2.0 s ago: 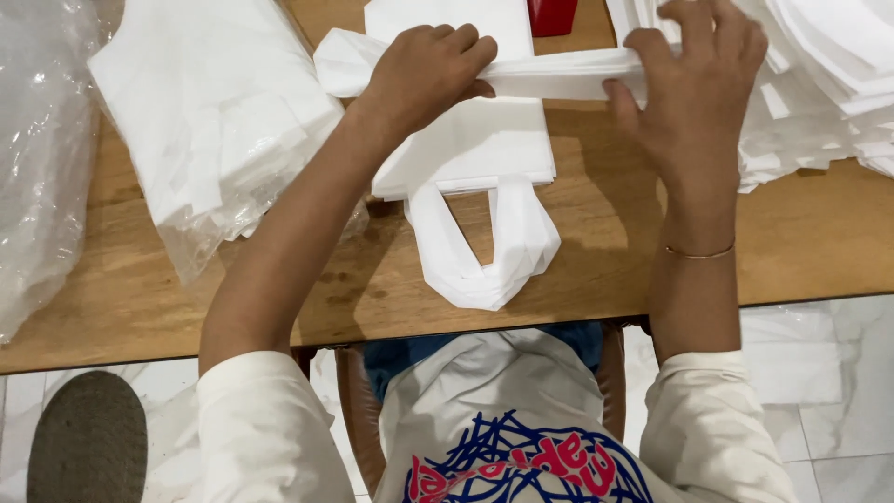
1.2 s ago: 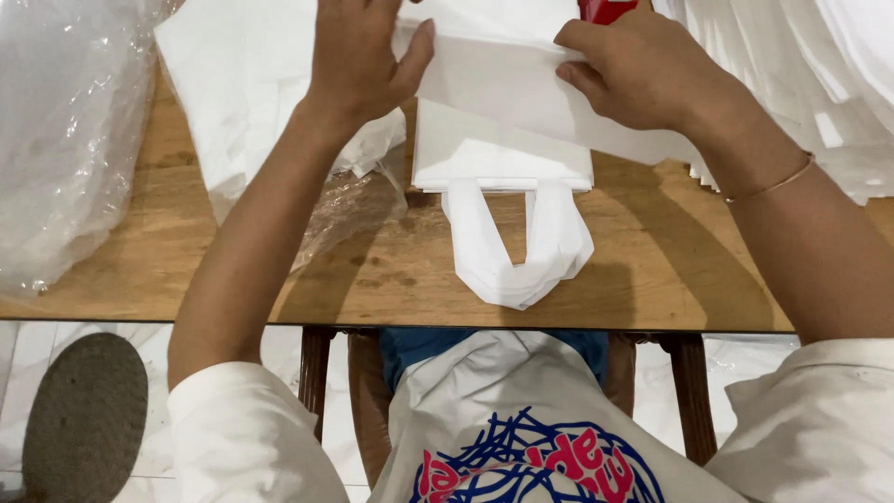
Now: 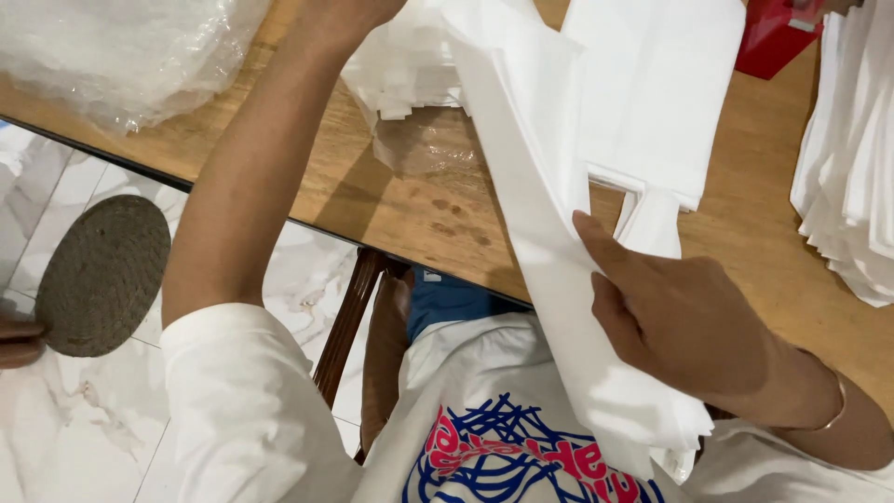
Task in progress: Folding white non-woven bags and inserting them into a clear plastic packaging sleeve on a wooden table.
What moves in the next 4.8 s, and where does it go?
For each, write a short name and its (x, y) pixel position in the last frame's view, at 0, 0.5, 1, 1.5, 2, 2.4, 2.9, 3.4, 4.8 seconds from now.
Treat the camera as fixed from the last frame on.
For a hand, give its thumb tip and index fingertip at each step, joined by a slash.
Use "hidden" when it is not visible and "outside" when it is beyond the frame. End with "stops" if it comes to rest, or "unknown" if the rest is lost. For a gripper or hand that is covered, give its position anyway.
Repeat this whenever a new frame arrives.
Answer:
white non-woven bag bundle: (552, 231) (513, 173) (499, 146) (477, 148) (487, 138) (475, 121) (462, 102) (466, 88) (457, 36)
clear plastic sleeve of bags: hidden hidden (455, 57) (438, 40) (454, 49) (454, 48) (454, 58) (459, 66) (458, 52)
right hand: (604, 284)/(582, 213) (542, 220)/(509, 153) (503, 134)/(456, 89) (488, 123)/(501, 95) (541, 97)/(544, 66) (553, 79)/(556, 65) (559, 94)/(546, 81) (550, 155)/(558, 115) (506, 93)/(489, 79)

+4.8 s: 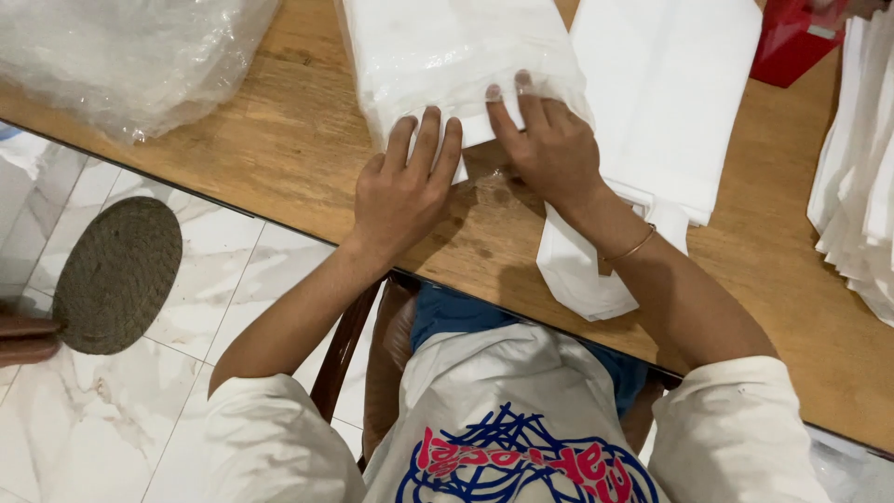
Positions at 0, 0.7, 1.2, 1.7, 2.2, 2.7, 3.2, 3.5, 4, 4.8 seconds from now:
white non-woven bag bundle: (461, 49) (438, 20) (440, 25) (424, 34) (425, 30) (429, 22) stops
clear plastic sleeve of bags: (464, 63) (453, 48) (448, 58) (431, 67) (427, 65) (432, 62) (429, 64) (430, 58) (451, 50) (451, 50)
left hand: (443, 145)/(452, 121) (445, 124)/(443, 95) (372, 154)/(375, 132) (310, 150)/(319, 116) (451, 166)/(433, 142) (425, 131)/(404, 96) (434, 157)/(412, 157) (464, 176)/(458, 152) (646, 149)/(644, 110) (597, 131)/(582, 109)
right hand: (512, 104)/(495, 90) (449, 62)/(460, 26) (464, 110)/(449, 44) (476, 103)/(421, 39) (450, 145)/(469, 133) (460, 140)/(473, 141) (458, 162)/(459, 137) (477, 189)/(469, 158) (722, 162)/(731, 148) (696, 181)/(721, 164)

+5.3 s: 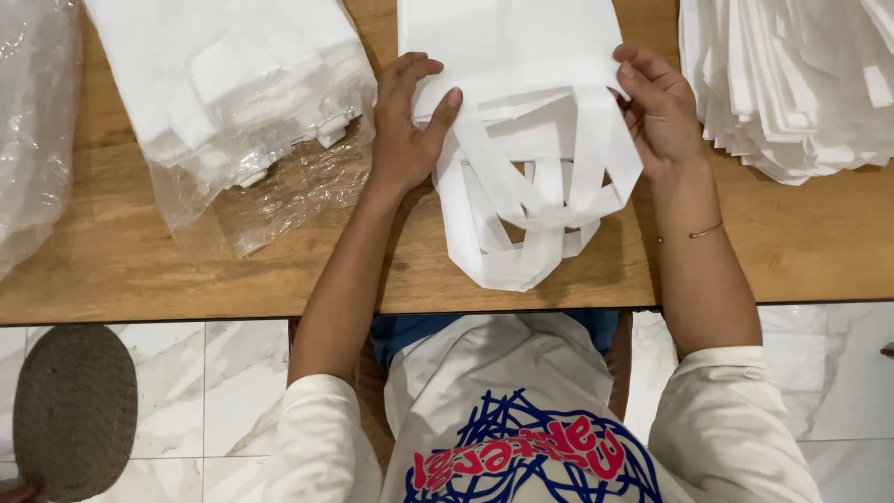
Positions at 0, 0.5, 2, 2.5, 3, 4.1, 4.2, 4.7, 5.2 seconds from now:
white non-woven bag bundle: (514, 42) (514, 39) (506, 50) (493, 56) (575, 36) (518, 67) (511, 65) (465, 71) (455, 70)
left hand: (454, 95)/(447, 72) (439, 109)/(449, 82) (497, 135)/(461, 106) (440, 102)/(459, 122) (537, 153)/(532, 153) (527, 167)/(533, 165) (526, 163)/(530, 164) (534, 155)/(530, 123) (523, 153)/(505, 132)
right hand: (616, 71)/(618, 57) (630, 76)/(630, 39) (587, 90)/(612, 99) (603, 123)/(586, 109) (628, 74)/(650, 81) (615, 85)/(642, 42) (607, 88)/(627, 48) (562, 138)/(534, 114) (508, 174)/(512, 142)

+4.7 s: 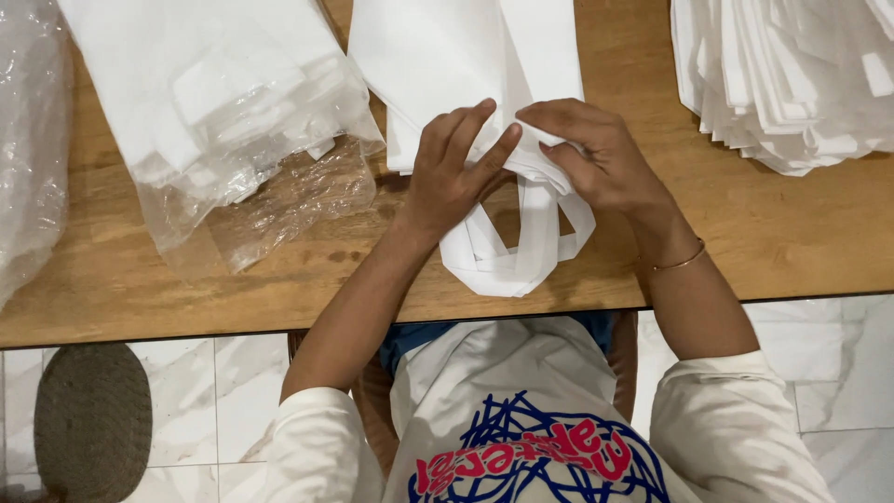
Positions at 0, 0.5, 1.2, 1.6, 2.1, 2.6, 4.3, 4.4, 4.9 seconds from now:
white non-woven bag bundle: (447, 77) (438, 76) (549, 72) (586, 59) (548, 47) (457, 133) (315, 199) stops
clear plastic sleeve of bags: (226, 109) (226, 109) (226, 109) (226, 109) (226, 109) (226, 109) (212, 140) (218, 138) (247, 98)
left hand: (523, 158)/(516, 128) (510, 158)/(493, 137) (455, 61)/(468, 78) (502, 58)/(521, 70) (454, 21)/(468, 50) (274, 88)/(289, 98) (143, 101)/(177, 71) (158, 120)/(187, 128) (148, 146)/(170, 171)
right hand: (549, 141)/(520, 118) (497, 179)/(499, 146) (673, 68)/(691, 50) (689, 49)/(669, 64) (648, 54)/(641, 63) (415, 38)/(415, 6) (290, 161)/(222, 127) (295, 170)/(213, 124) (297, 143)/(282, 91)

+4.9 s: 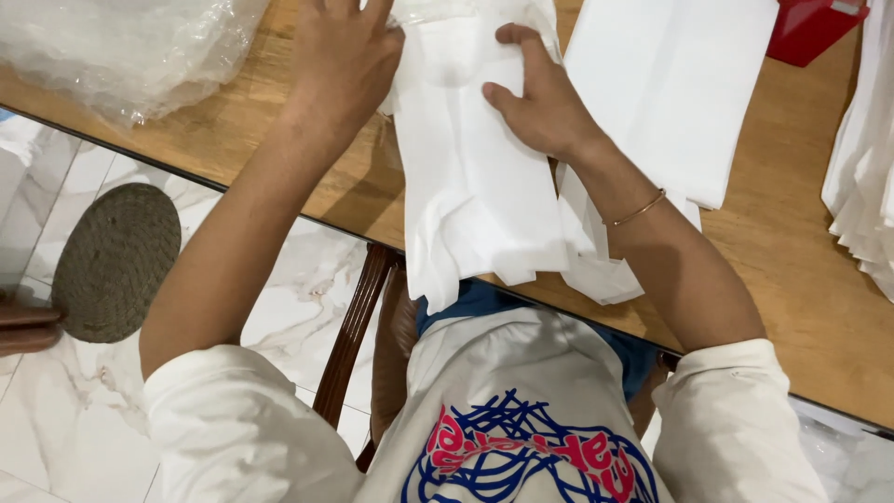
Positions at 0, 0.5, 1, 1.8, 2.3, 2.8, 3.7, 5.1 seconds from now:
white non-woven bag bundle: (475, 147) (484, 122) (477, 103) (478, 85) (471, 81) (458, 42) (461, 23) (459, 21)
left hand: (365, 34)/(372, 63) (428, 143)/(431, 101) (455, 347)/(474, 332) (429, 194)/(460, 175) (403, 172)/(430, 137) (407, 206)/(445, 138) (425, 160)/(419, 72) (433, 185)/(449, 71)
right hand: (493, 85)/(500, 36) (542, 60)/(547, 38) (555, 41)/(557, 34) (540, 40)/(547, 16) (543, 138)/(529, 66) (548, 68)/(554, 38) (567, 123)/(562, 87) (506, 126)/(476, 89)

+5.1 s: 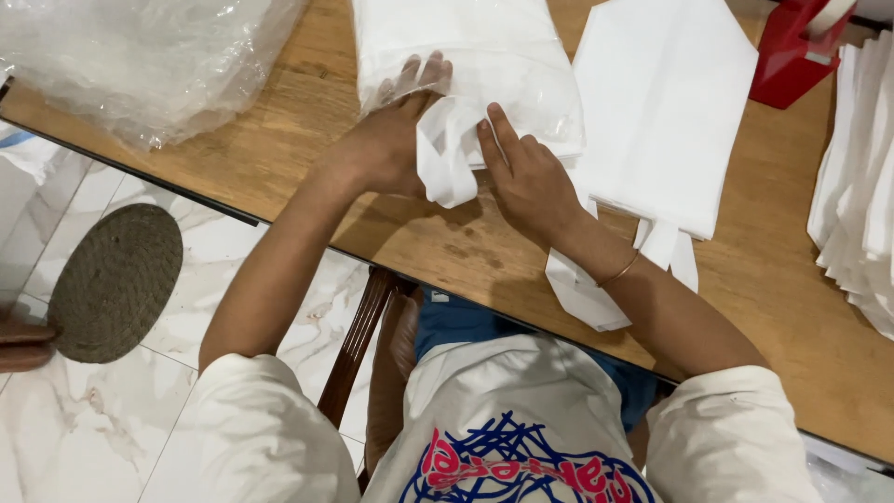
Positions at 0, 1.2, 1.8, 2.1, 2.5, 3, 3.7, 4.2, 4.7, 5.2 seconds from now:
white non-woven bag bundle: (468, 63) (461, 42) (460, 40) (456, 29) (460, 28) (458, 40) stops
left hand: (439, 211)/(457, 107) (424, 97)/(456, 45) (473, 120)/(474, 47) (467, 83)/(463, 31) (481, 74)/(455, 37) (487, 124)/(475, 68) (323, 94)/(339, 77) (587, 256)/(607, 218) (604, 152)/(587, 112) (615, 160)/(596, 121)
right hand: (510, 158)/(482, 124) (502, 115)/(483, 92) (475, 64)/(487, 28) (472, 79)/(471, 29) (504, 94)/(477, 50) (489, 140)/(488, 75) (571, 109)/(566, 104) (686, 171)/(699, 152) (696, 204)/(726, 185) (697, 207)/(728, 182)

